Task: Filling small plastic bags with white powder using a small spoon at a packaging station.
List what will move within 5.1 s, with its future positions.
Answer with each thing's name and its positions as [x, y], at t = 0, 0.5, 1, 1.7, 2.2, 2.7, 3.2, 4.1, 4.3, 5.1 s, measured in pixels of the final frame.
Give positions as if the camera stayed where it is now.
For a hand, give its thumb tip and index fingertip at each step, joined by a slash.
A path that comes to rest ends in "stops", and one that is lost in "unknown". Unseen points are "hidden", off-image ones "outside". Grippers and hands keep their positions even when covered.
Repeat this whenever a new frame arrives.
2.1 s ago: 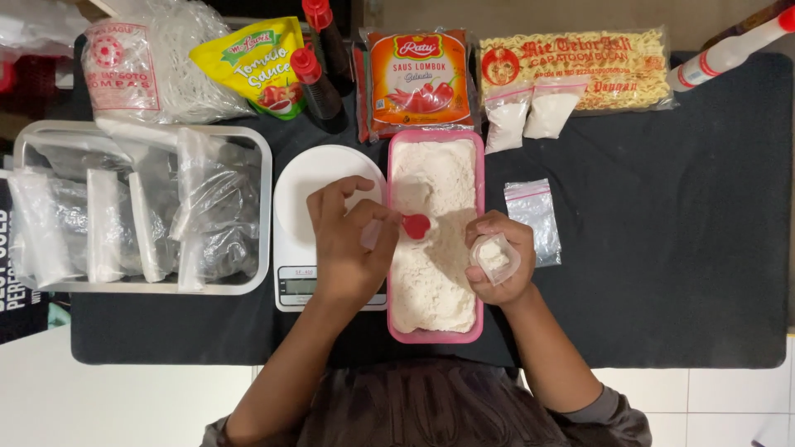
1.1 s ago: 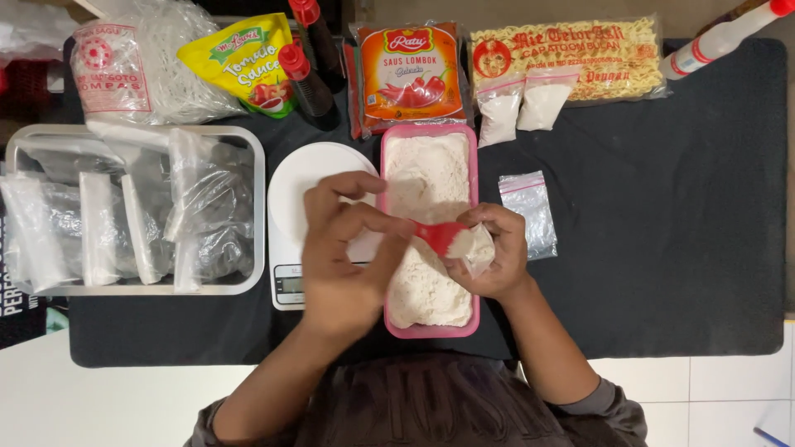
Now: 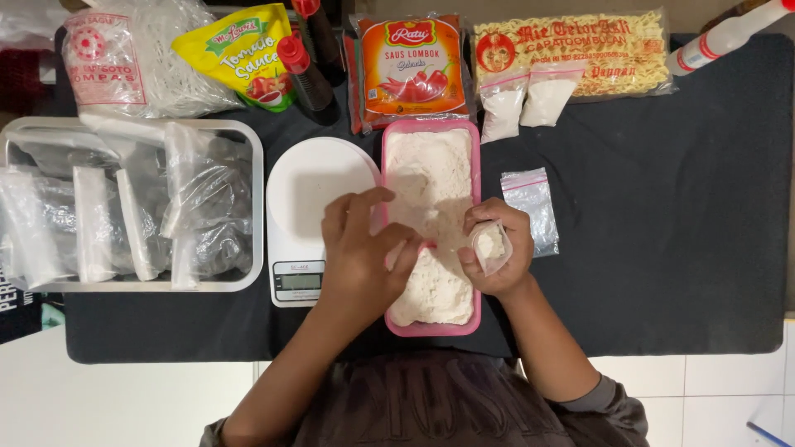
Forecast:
small red plastic spoon: [426, 245] [396, 223] [483, 246] [416, 253] [417, 256] [418, 258] [419, 261] hidden hidden hidden
small zip bag with white powder: [489, 246] [486, 244] [484, 243] [474, 204] [466, 230] [449, 235] [447, 252] [449, 263] [445, 253] [444, 269]
left hand: [418, 232]/[408, 239] [368, 213]/[373, 223] [472, 254]/[470, 258] [408, 236]/[409, 216] [438, 242]/[455, 242] [418, 232]/[444, 245] [426, 237]/[427, 233] [418, 240]/[434, 256] [415, 235]/[427, 247] [429, 248]/[436, 266]
right hand: [461, 244]/[479, 212] [451, 244]/[478, 209] [447, 251]/[478, 209] [452, 223]/[503, 172] [439, 242]/[490, 190] [472, 251]/[489, 209] [476, 250]/[467, 248] [439, 254]/[439, 259] [446, 248]/[441, 244] [453, 267]/[448, 261]

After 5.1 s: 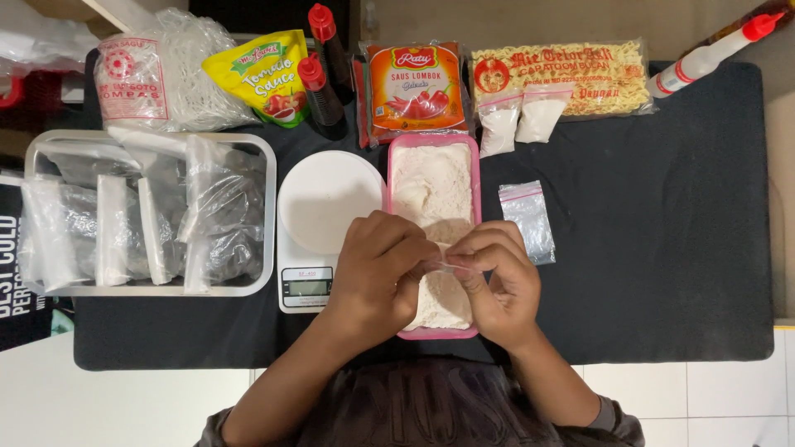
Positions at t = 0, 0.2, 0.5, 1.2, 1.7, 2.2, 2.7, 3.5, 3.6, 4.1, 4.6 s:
small zip bag with white powder: [447, 267] [450, 268] [449, 265] [451, 269] [449, 272] [474, 256] [534, 181] [548, 144] [569, 142] [575, 122] [575, 118]
left hand: [433, 247]/[439, 264] [439, 252]/[443, 264] [440, 251]/[442, 258] [445, 257]/[447, 262] [443, 254]/[448, 264] [443, 254]/[446, 252] [430, 253]/[434, 254] [423, 250]/[425, 255] stops
right hand: [455, 265]/[450, 261] [463, 267]/[454, 263] [473, 265]/[451, 259] [462, 271]/[456, 267] [462, 266]/[451, 264] [501, 241]/[485, 239] [583, 160]/[563, 163] [599, 115]/[576, 124] [621, 115]/[597, 121] [618, 102]/[601, 109] [613, 94]/[600, 101]

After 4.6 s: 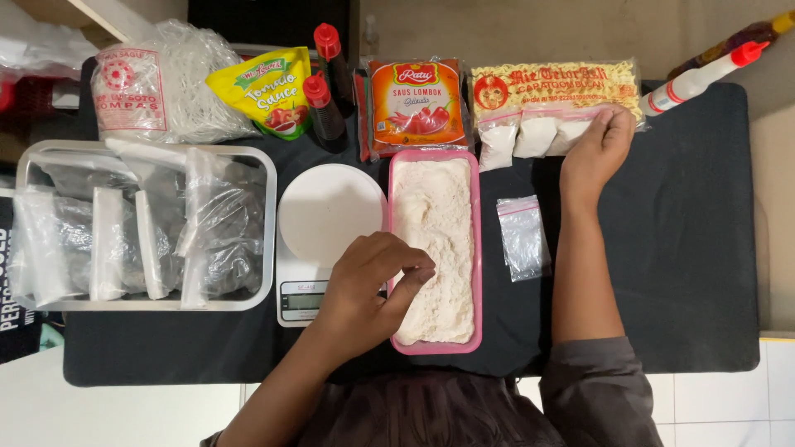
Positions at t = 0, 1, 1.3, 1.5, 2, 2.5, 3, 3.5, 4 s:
small empty clear zip bag: [523, 237] [529, 237] [526, 235] [527, 241] [550, 238] [551, 238] [469, 269] stops
left hand: [429, 268]/[432, 270] [433, 270]/[437, 272] [433, 271]/[437, 275] [430, 271]/[434, 275] [433, 266]/[434, 270] [436, 266]/[439, 270] [440, 260]/[440, 254] [438, 266]/[438, 243] [438, 267]/[446, 254]
right hand: [609, 112]/[596, 118] [527, 217]/[545, 215] [521, 225]/[549, 220] [532, 221]/[549, 223] [567, 218]/[564, 217] [573, 221]/[568, 221] [493, 246]/[487, 245] [482, 247]/[472, 250] [484, 245]/[472, 244]

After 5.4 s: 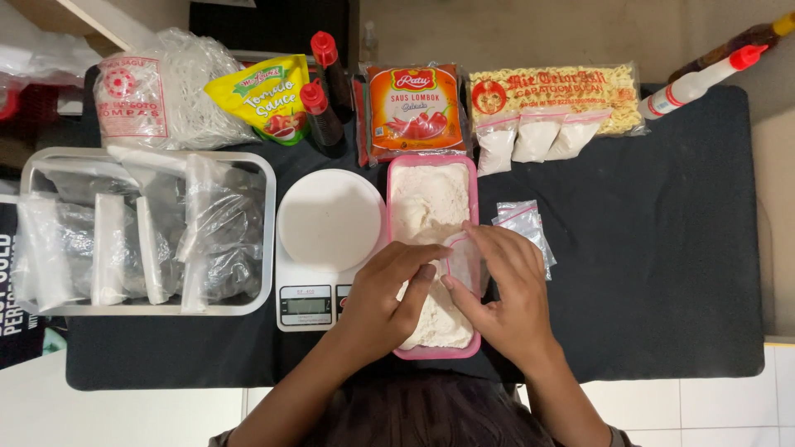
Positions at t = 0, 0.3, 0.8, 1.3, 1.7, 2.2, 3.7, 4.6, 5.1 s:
small empty clear zip bag: [462, 261] [461, 265] [457, 268] [450, 271] [446, 273] [445, 276] [442, 283] [441, 285] [445, 279]
left hand: [429, 264]/[449, 251] [433, 275]/[444, 250] [437, 275]/[445, 261] [434, 269]/[439, 254] [428, 269]/[432, 253] [428, 271]/[433, 257] [433, 272]/[440, 263] [432, 270]/[438, 260] [439, 274]/[433, 260]
right hand: [444, 277]/[466, 224] [441, 287]/[465, 225] [440, 295]/[458, 229] [432, 299]/[446, 235] [426, 301]/[440, 235] [424, 299]/[438, 239] [417, 305]/[427, 246] [420, 306]/[430, 251] [424, 300]/[437, 247]

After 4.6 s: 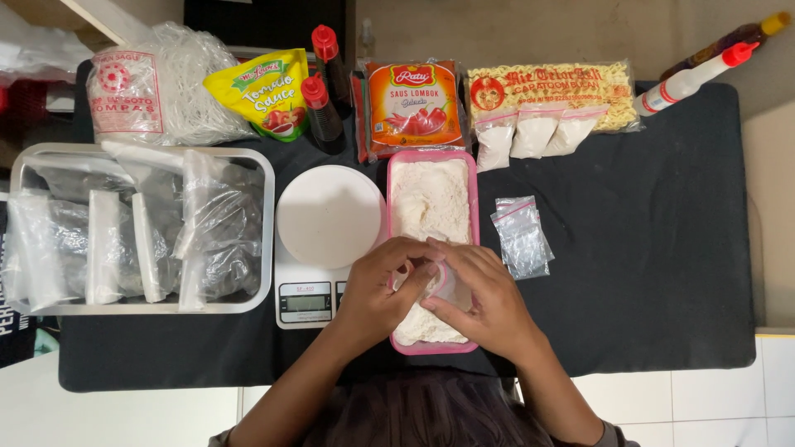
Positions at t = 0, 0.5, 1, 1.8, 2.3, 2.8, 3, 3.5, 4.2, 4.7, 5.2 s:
small empty clear zip bag: [443, 279] [448, 273] [442, 260] [449, 250] [455, 247] [462, 241] [463, 241] [468, 249] [449, 253] [453, 269] [480, 250]
left hand: [434, 264]/[441, 255] [441, 269]/[435, 254] [442, 282]/[443, 274] [446, 271]/[449, 276] [451, 271]/[448, 258] [440, 269]/[450, 253] [435, 265]/[449, 248] [451, 275]/[459, 258] [432, 264]/[428, 279] [450, 288]/[451, 259] [460, 312]/[471, 267]
right hand: [422, 301]/[431, 246] [426, 295]/[438, 241] [430, 280]/[438, 246] [445, 279]/[457, 255] [459, 275]/[459, 253] [465, 262]/[465, 262] [464, 264]/[457, 260] [461, 271]/[462, 267] [450, 275]/[460, 286] [464, 277]/[471, 296] [469, 289]/[478, 297]

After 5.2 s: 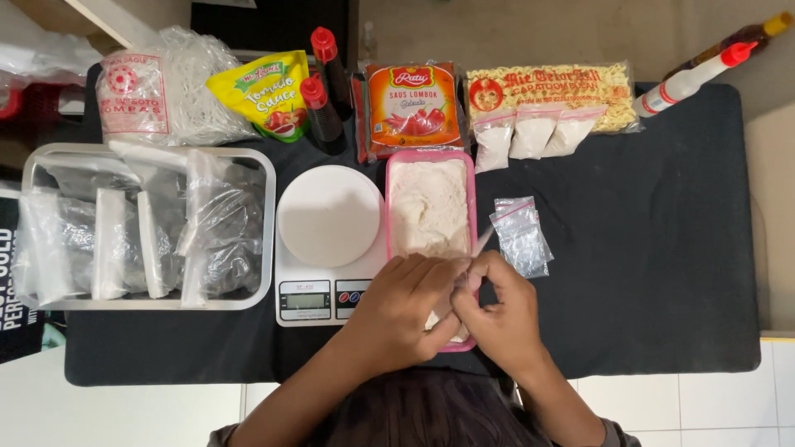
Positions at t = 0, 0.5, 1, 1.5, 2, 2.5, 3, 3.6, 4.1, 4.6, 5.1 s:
small empty clear zip bag: [477, 248] [445, 271] [445, 274] [440, 282] [453, 282] [461, 275] [458, 271] [448, 268] [450, 265] [496, 255] [480, 253]
left hand: [457, 310]/[467, 265] [421, 269]/[429, 274] [422, 264]/[448, 267] [416, 274]/[443, 274] [439, 291]/[443, 299] [441, 294]/[443, 297] [436, 294]/[434, 285] [437, 283]/[428, 282] [432, 292]/[443, 274] [413, 260]/[406, 261] [398, 255]/[392, 262]
right hand: [466, 288]/[475, 295] [461, 281]/[458, 282] [419, 281]/[435, 224] [415, 300]/[424, 240] [439, 330]/[419, 249] [446, 309]/[428, 241] [445, 301]/[439, 251] [429, 306]/[433, 224] [434, 295]/[428, 246] [471, 301]/[503, 225] [460, 286]/[481, 216]

